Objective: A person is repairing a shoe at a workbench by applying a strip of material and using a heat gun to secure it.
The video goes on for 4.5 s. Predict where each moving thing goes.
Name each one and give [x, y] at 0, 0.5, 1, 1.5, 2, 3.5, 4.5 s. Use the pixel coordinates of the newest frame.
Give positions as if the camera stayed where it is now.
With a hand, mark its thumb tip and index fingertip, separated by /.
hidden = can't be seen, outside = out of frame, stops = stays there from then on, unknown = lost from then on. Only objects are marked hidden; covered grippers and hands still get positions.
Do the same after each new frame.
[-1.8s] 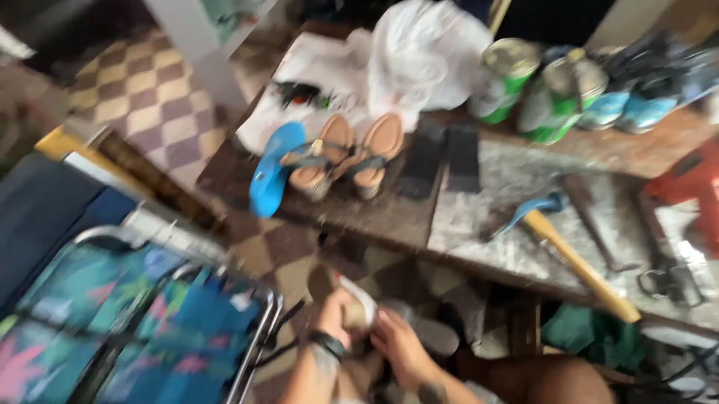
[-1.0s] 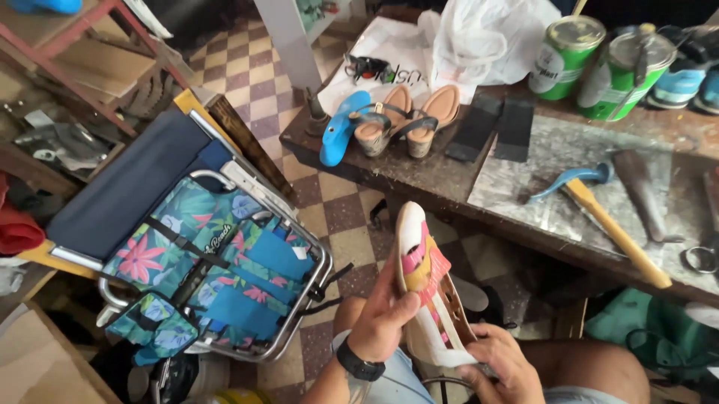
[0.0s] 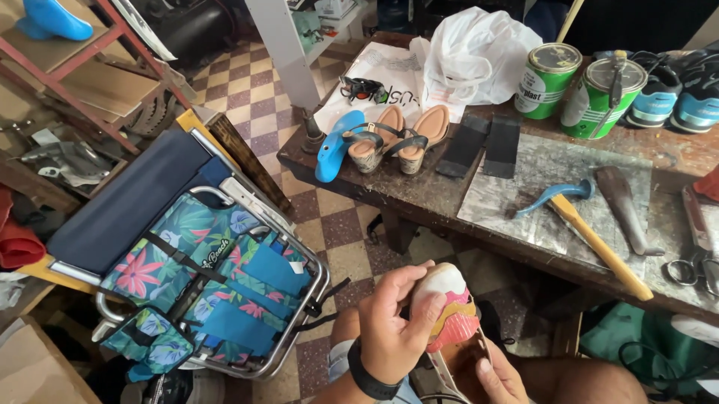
white, pink and yellow shoe with beige sole: [453, 331] [447, 333] [444, 326] [446, 325] [448, 325] [456, 373] [472, 367]
left hand: [440, 297]/[425, 271] [426, 291]/[416, 281] [416, 284]/[409, 267] [420, 283]/[386, 237] [431, 289]/[393, 233] [468, 340]/[458, 267] [467, 304]/[454, 261]
right hand: [480, 363]/[459, 324] [473, 369]/[456, 333] [473, 369]/[466, 331] [451, 394]/[499, 322] [466, 390]/[484, 323] [468, 325]/[466, 357] [483, 335]/[451, 319]

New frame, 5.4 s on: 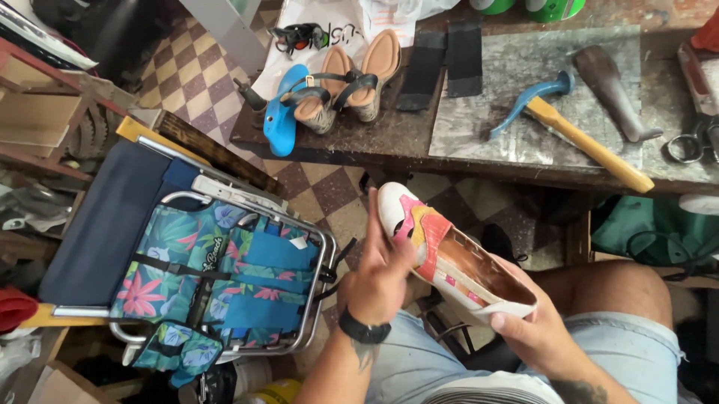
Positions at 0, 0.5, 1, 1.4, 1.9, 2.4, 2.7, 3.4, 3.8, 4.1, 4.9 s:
white, pink and yellow shoe with beige sole: [449, 256] [446, 253] [440, 247] [435, 235] [429, 232] [431, 231] [448, 230] [443, 249] [448, 246] [431, 243] [457, 230]
left hand: [411, 240]/[375, 194] [432, 259]/[401, 212] [416, 253]/[415, 212] [443, 261]/[408, 211] [419, 259]/[418, 223] [424, 256]/[432, 224] [457, 272]/[434, 235] [486, 280]/[462, 287] [487, 283]/[487, 267] [489, 303]/[478, 299] [461, 270]/[437, 298]
right hand: [494, 322]/[482, 256] [475, 327]/[482, 262] [464, 328]/[488, 264] [492, 286]/[475, 254] [493, 301]/[481, 240] [470, 299]/[495, 239] [483, 289]/[504, 230] [486, 296]/[494, 242] [462, 296]/[486, 224] [468, 301]/[473, 243] [497, 272]/[469, 237]

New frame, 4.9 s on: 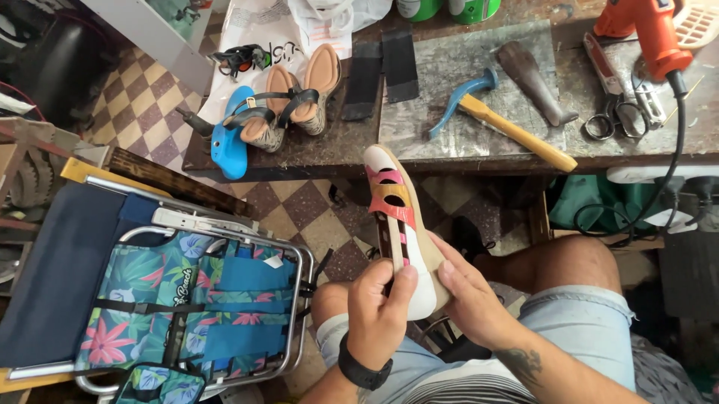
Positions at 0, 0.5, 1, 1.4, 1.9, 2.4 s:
white, pink and yellow shoe with beige sole: [402, 230] [402, 231] [401, 255] [408, 284] [410, 284] [417, 279]
left hand: [408, 268]/[389, 299] [410, 276]/[411, 261] [374, 264]/[382, 279] [372, 240]/[368, 209] [345, 241]/[365, 208] [359, 247]/[364, 196]
right hand: [443, 265]/[418, 235] [440, 271]/[417, 236] [437, 275]/[418, 244] [443, 277]/[411, 276] [449, 285]/[395, 289] [452, 269]/[403, 296]

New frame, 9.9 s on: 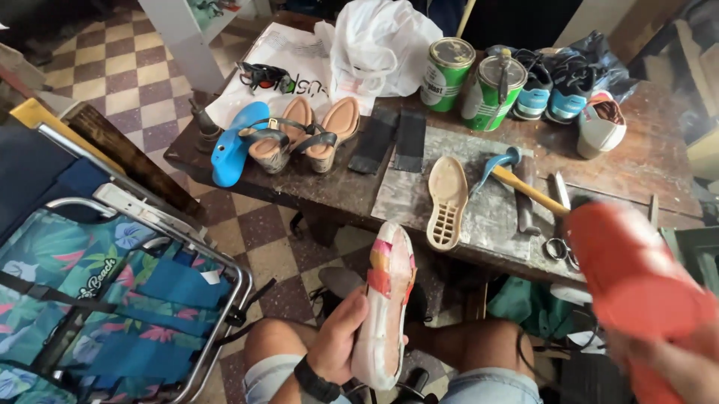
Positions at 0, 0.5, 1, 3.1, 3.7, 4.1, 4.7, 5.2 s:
white, pink and yellow shoe without sole: [384, 303] [394, 309] [390, 320] [362, 310] [349, 332] [348, 333] [339, 328] [340, 323]
orange heat gun: [635, 281] [620, 337] [610, 304] [573, 302] [511, 206] [506, 206] [497, 167] [487, 134]
left hand: [362, 298]/[388, 300] [379, 305]/[400, 294] [358, 304]/[382, 313] [347, 311]/[355, 317] [334, 333]/[349, 336] [332, 336]/[350, 338] [322, 335]/[342, 331] [321, 338]/[339, 337]
right hand: [621, 327]/[645, 260] [673, 357]/[602, 272] [655, 350]/[570, 341] [589, 344]/[574, 325] [530, 218]/[503, 240] [521, 218]/[502, 242] [510, 180]/[492, 194] [490, 146]/[481, 167]

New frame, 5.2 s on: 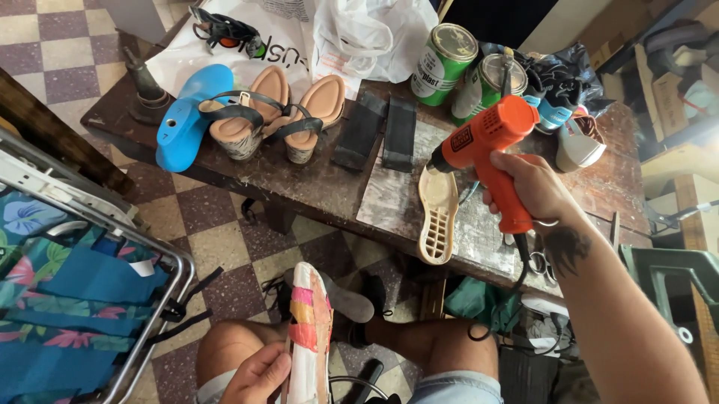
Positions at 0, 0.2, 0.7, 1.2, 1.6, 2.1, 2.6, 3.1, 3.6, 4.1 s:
white, pink and yellow shoe without sole: [308, 337] [310, 334] [323, 347] [339, 357] [347, 331] [351, 326] [355, 366] [356, 329] [343, 294] [351, 337]
orange heat gun: [492, 140] [498, 136] [527, 190] [514, 244] [549, 275] [568, 364] [587, 294] [584, 332] [549, 388] [573, 329]
left hand: [286, 356]/[306, 352] [286, 356]/[305, 347] [303, 358]/[321, 361] [319, 364]/[330, 373] [319, 317]/[342, 321] [322, 311]/[355, 297] [316, 358]/[339, 367] [341, 326]/[347, 330] [327, 266]/[338, 273] [319, 323]/[350, 323]
right hand: [496, 155]/[480, 175] [502, 151]/[485, 169] [538, 209]/[516, 233] [541, 269]/[513, 283] [577, 308]/[518, 318] outside [628, 333]/[538, 327] [630, 387]/[530, 368] outside [616, 381]/[517, 355]

